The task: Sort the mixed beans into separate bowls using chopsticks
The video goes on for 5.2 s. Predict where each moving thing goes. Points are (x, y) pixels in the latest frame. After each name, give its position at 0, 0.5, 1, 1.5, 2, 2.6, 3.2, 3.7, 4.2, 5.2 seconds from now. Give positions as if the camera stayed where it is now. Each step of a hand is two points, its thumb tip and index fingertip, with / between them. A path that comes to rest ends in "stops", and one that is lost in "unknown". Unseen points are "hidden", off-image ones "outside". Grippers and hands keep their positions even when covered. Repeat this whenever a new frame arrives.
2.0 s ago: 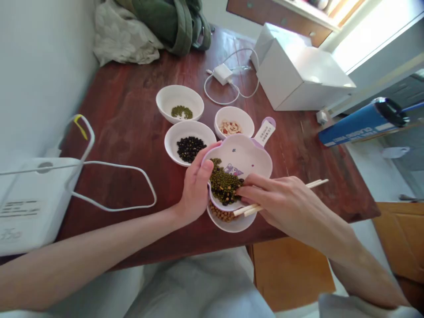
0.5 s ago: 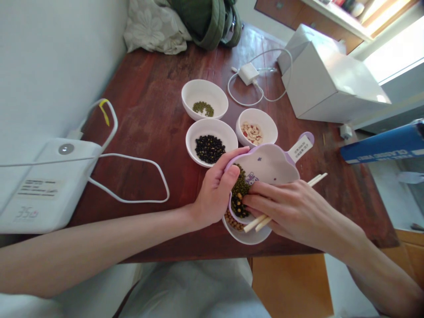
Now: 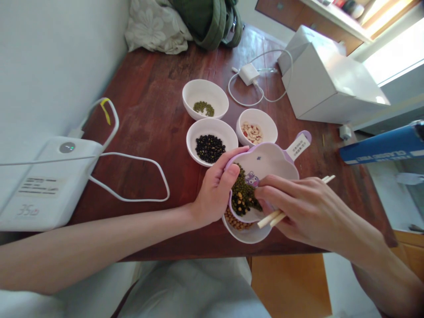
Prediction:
pair of wooden chopsticks: (297, 201) (283, 201) (290, 203) (312, 238) (294, 212) (285, 202) (329, 223) (324, 214) (312, 202) (320, 222)
right hand: (269, 200)/(263, 204) (253, 197)/(243, 199) (257, 200)/(249, 200) (270, 231)/(265, 228) (277, 208)/(252, 212) (259, 207)/(254, 214) (308, 216)/(276, 209) (295, 214)/(268, 215) (285, 208)/(276, 219) (282, 223)/(277, 230)

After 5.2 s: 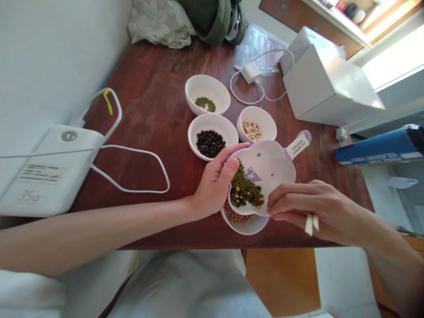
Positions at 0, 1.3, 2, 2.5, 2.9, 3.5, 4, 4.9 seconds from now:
pair of wooden chopsticks: (313, 215) (298, 212) (309, 238) (311, 224) (317, 224) (306, 243) (279, 208) (308, 211)
right hand: (278, 216)/(273, 222) (275, 214)/(267, 224) (275, 224)/(260, 224) (279, 211)/(268, 201) (288, 215)/(273, 207) (272, 227)/(263, 228) (259, 199)/(240, 202) unknown

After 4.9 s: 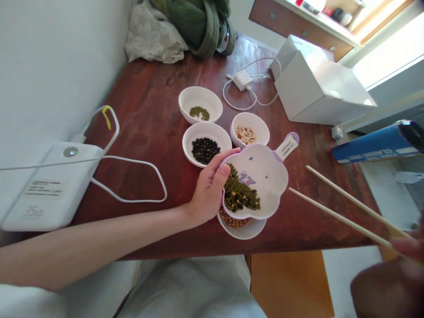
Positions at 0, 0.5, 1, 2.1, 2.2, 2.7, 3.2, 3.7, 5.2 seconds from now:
pair of wooden chopsticks: (298, 213) (322, 215) (316, 200) (309, 193) (309, 193) (307, 194) (308, 193) (307, 195) (311, 195)

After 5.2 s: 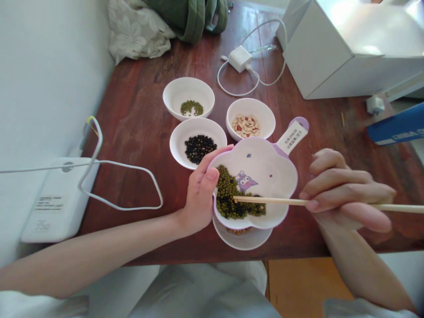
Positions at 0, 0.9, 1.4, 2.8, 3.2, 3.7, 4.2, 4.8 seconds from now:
pair of wooden chopsticks: (328, 204) (331, 206) (372, 257) (300, 195) (323, 229) (283, 201) (281, 199) (276, 200)
right hand: (381, 234)/(306, 212) (340, 224)/(296, 200) (320, 250)/(302, 244) (283, 204)/(280, 215) (283, 230)/(272, 234) (256, 196)/(250, 202) (251, 200)/(249, 202) (253, 201)/(250, 206)

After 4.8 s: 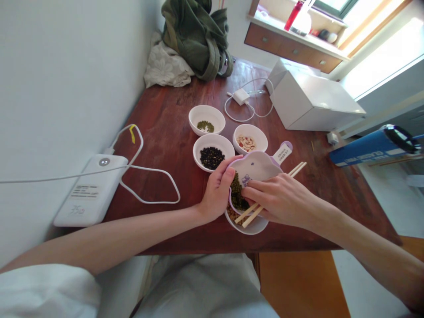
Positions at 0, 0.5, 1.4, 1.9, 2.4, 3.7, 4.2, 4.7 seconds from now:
purple-rimmed flower-shaped dish with handle: (254, 178) (256, 182) (264, 175) (323, 184) (322, 191) (249, 157) (239, 157) (238, 153)
pair of wooden chopsticks: (272, 194) (296, 223) (310, 216) (377, 243) (377, 249) (301, 183) (335, 194) (325, 173)
white bowl of soybeans: (246, 216) (246, 216) (246, 216) (259, 212) hidden (295, 168) stops
left hand: (235, 166)/(245, 160) (234, 166)/(244, 160) (227, 167)/(239, 155) (271, 241)/(283, 208) (303, 189)/(324, 171) (213, 160)/(229, 153) (213, 148)/(224, 146) (220, 153)/(225, 147)
right hand: (255, 197)/(253, 200) (268, 213)/(264, 216) (291, 203)/(285, 200) (350, 217)/(345, 215) (345, 231)/(343, 226) (281, 176)/(274, 174) (313, 196)/(301, 173) (381, 177)/(330, 193)

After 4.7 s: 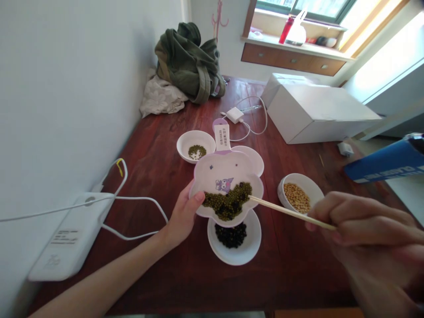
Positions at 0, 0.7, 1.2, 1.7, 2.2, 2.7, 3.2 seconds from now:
pair of wooden chopsticks: (328, 226) (306, 218) (304, 223) (299, 223) (297, 225) (298, 227) (298, 222)
left hand: (204, 190)/(214, 178) (201, 192)/(215, 179) (188, 189)/(209, 177) (196, 187)/(211, 178) stops
right hand: (412, 253)/(340, 256) (332, 217)/(291, 231) (341, 222)/(299, 230) (294, 224)/(288, 225) (292, 226)/(285, 224) (283, 231)/(279, 226) (291, 229)/(283, 223)

